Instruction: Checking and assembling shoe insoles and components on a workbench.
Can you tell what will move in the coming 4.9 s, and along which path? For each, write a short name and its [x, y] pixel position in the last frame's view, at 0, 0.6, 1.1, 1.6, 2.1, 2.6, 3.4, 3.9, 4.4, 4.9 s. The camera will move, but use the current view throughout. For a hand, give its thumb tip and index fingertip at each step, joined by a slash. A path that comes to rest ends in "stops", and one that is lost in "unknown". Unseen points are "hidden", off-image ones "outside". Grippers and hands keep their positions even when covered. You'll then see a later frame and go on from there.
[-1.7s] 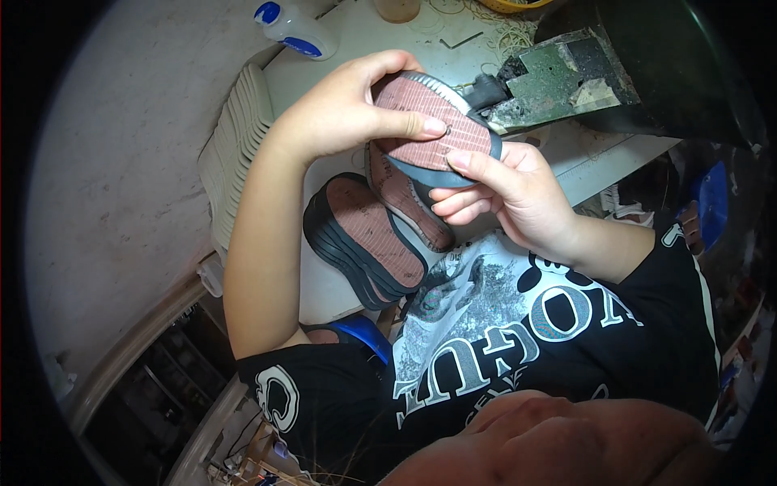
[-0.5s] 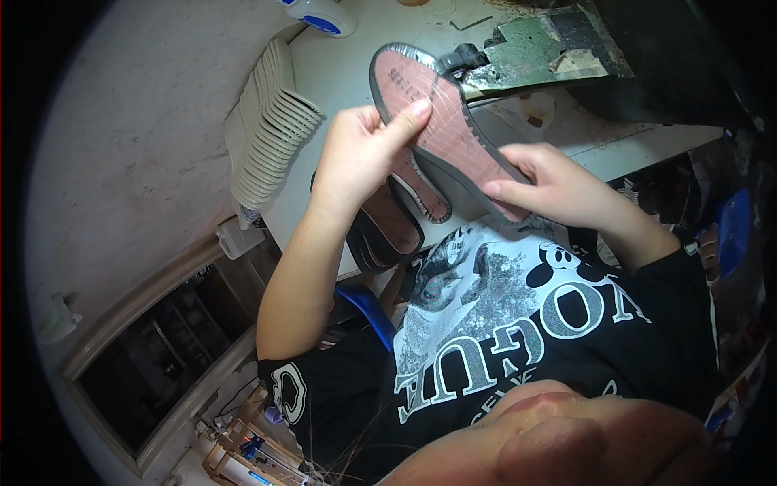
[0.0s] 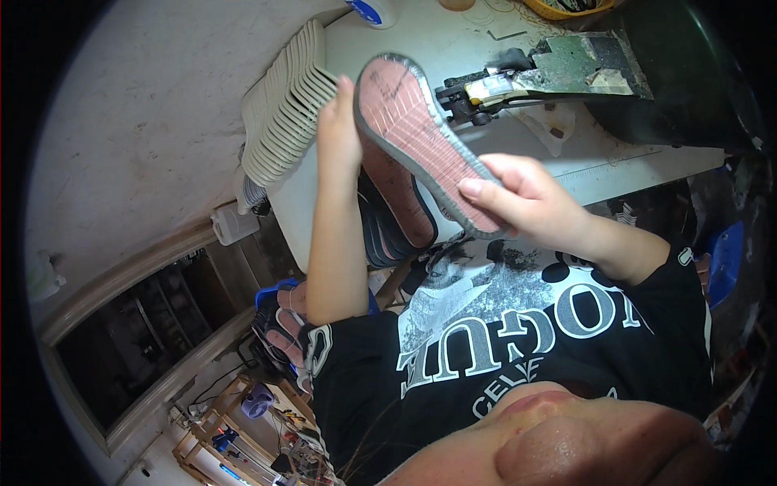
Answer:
pink insole with dark edging: [425, 143] [413, 167] [431, 145] stops
pink insole with dark edging: [398, 192] [402, 194] [391, 210] [438, 174] [473, 136] [482, 110] [449, 78] [430, 96] [443, 157] [497, 135]
left hand: [383, 78]/[388, 94] [390, 195]/[354, 192] [378, 216]/[325, 195] [409, 143]/[415, 110] [453, 86]/[432, 64] [463, 24]/[454, 23] [479, 39]/[463, 16] [469, 43]/[444, 41] [497, 71]/[471, 103] [480, 42]/[450, 81]
right hand: [467, 178]/[466, 198] [443, 234]/[444, 211] [430, 247]/[428, 220] [477, 194]/[444, 178] [508, 117]/[516, 137] [554, 152]/[543, 172] [504, 47]/[479, 74] [503, 44]/[481, 78] [517, 74]/[505, 99] [533, 157]/[515, 154]

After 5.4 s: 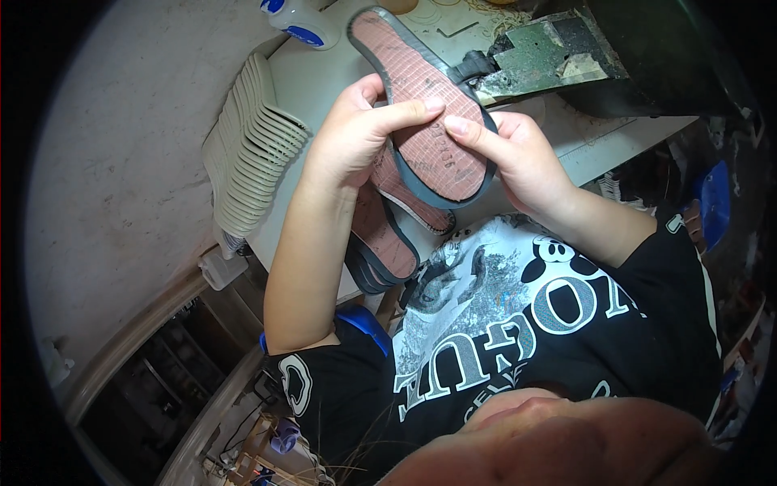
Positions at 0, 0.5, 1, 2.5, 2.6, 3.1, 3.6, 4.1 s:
pink insole with dark edging: [421, 109] [402, 96] [392, 113] [435, 129] [404, 140] [396, 204] [410, 197] [410, 197]
pink insole with dark edging: [382, 237] [382, 237] [382, 237] [382, 237] [382, 237] [372, 260] [347, 287] [449, 278]
left hand: [441, 99]/[424, 83] [411, 69]/[374, 37] [402, 84]/[381, 82] [388, 69]/[388, 112] [335, 88]/[356, 130] [374, 264]/[347, 274] [348, 308]/[353, 310] [395, 261]/[392, 216]
right hand: [454, 129]/[436, 140] [443, 130]/[429, 151] [453, 96]/[435, 125] [471, 163]/[470, 196] [440, 205]/[447, 230] [434, 268]/[454, 254] [433, 312]/[429, 289] [495, 291]/[454, 279]

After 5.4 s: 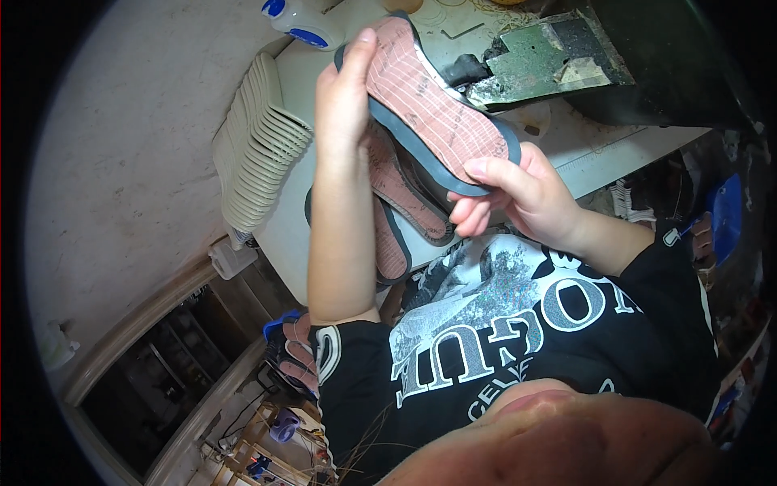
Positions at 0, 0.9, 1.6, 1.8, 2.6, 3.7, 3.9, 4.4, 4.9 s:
pink insole with dark edging: [431, 112] [381, 123] [479, 191] [468, 171] [413, 132] [386, 130] [388, 171] [467, 182] [462, 147]
left hand: [371, 36]/[370, 43] [409, 95]/[372, 99] [439, 112]/[411, 166] [429, 92]/[395, 148] [418, 125]/[404, 111] [391, 113]/[366, 109] [405, 135]/[374, 150] [455, 147]/[441, 185] [428, 115]/[409, 156]
right hand: [475, 166]/[459, 198] [435, 92]/[416, 131] [503, 205]/[494, 215] [506, 230]/[490, 227] [440, 191]/[432, 197] [442, 113]/[429, 146] [456, 127]/[434, 151] [476, 192]/[461, 173] [521, 193]/[522, 206]

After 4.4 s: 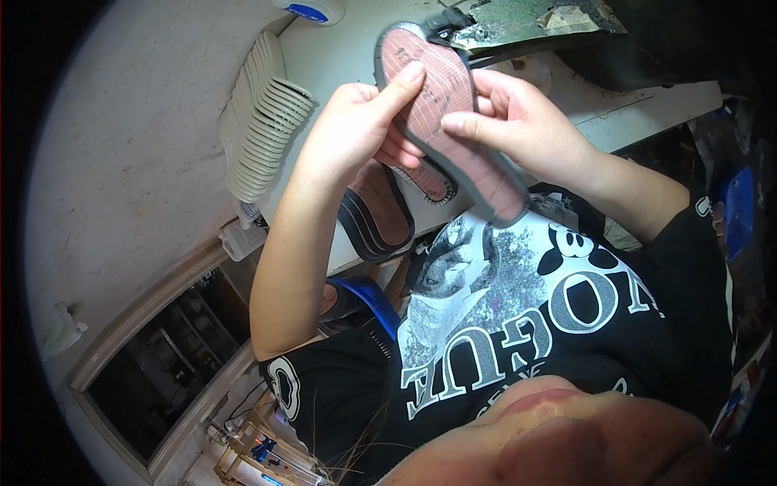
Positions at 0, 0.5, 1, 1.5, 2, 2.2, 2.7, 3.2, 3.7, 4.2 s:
pink insole with dark edging: [449, 122] [443, 89] [353, 164] [381, 188] [371, 187] [373, 179] stops
pink insole with dark edging: [382, 204] [382, 204] [382, 204] [382, 204] [382, 204] [382, 204] [371, 194] [334, 202] [414, 181] [437, 145]
left hand: [425, 76]/[420, 122] [400, 53]/[386, 95] [296, 186]/[298, 197] [343, 226]/[337, 235] [341, 220]/[334, 227] [338, 216]/[330, 221] [343, 209]/[328, 214] [290, 248]/[289, 242] [338, 217]/[334, 175] [379, 208]/[345, 177]
right hand: [448, 115]/[435, 103] [500, 121]/[507, 140] [400, 212]/[417, 213] [416, 250]/[427, 237] [414, 235]/[424, 233] [419, 230]/[429, 228] [423, 228]/[433, 225] [393, 244]/[383, 211] [407, 231]/[382, 210] [426, 209]/[423, 211]

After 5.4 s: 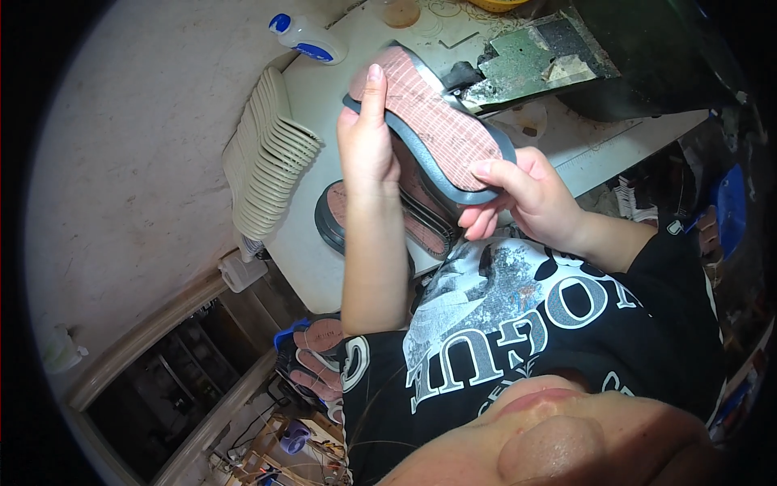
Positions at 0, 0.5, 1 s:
pink insole with dark edging: [435, 125] [408, 100] [392, 109]
left hand: [371, 71]/[386, 71] [414, 102]/[405, 65] [414, 104]/[391, 94]
right hand: [479, 166]/[463, 199] [440, 97]/[423, 129] [435, 102]/[421, 131]

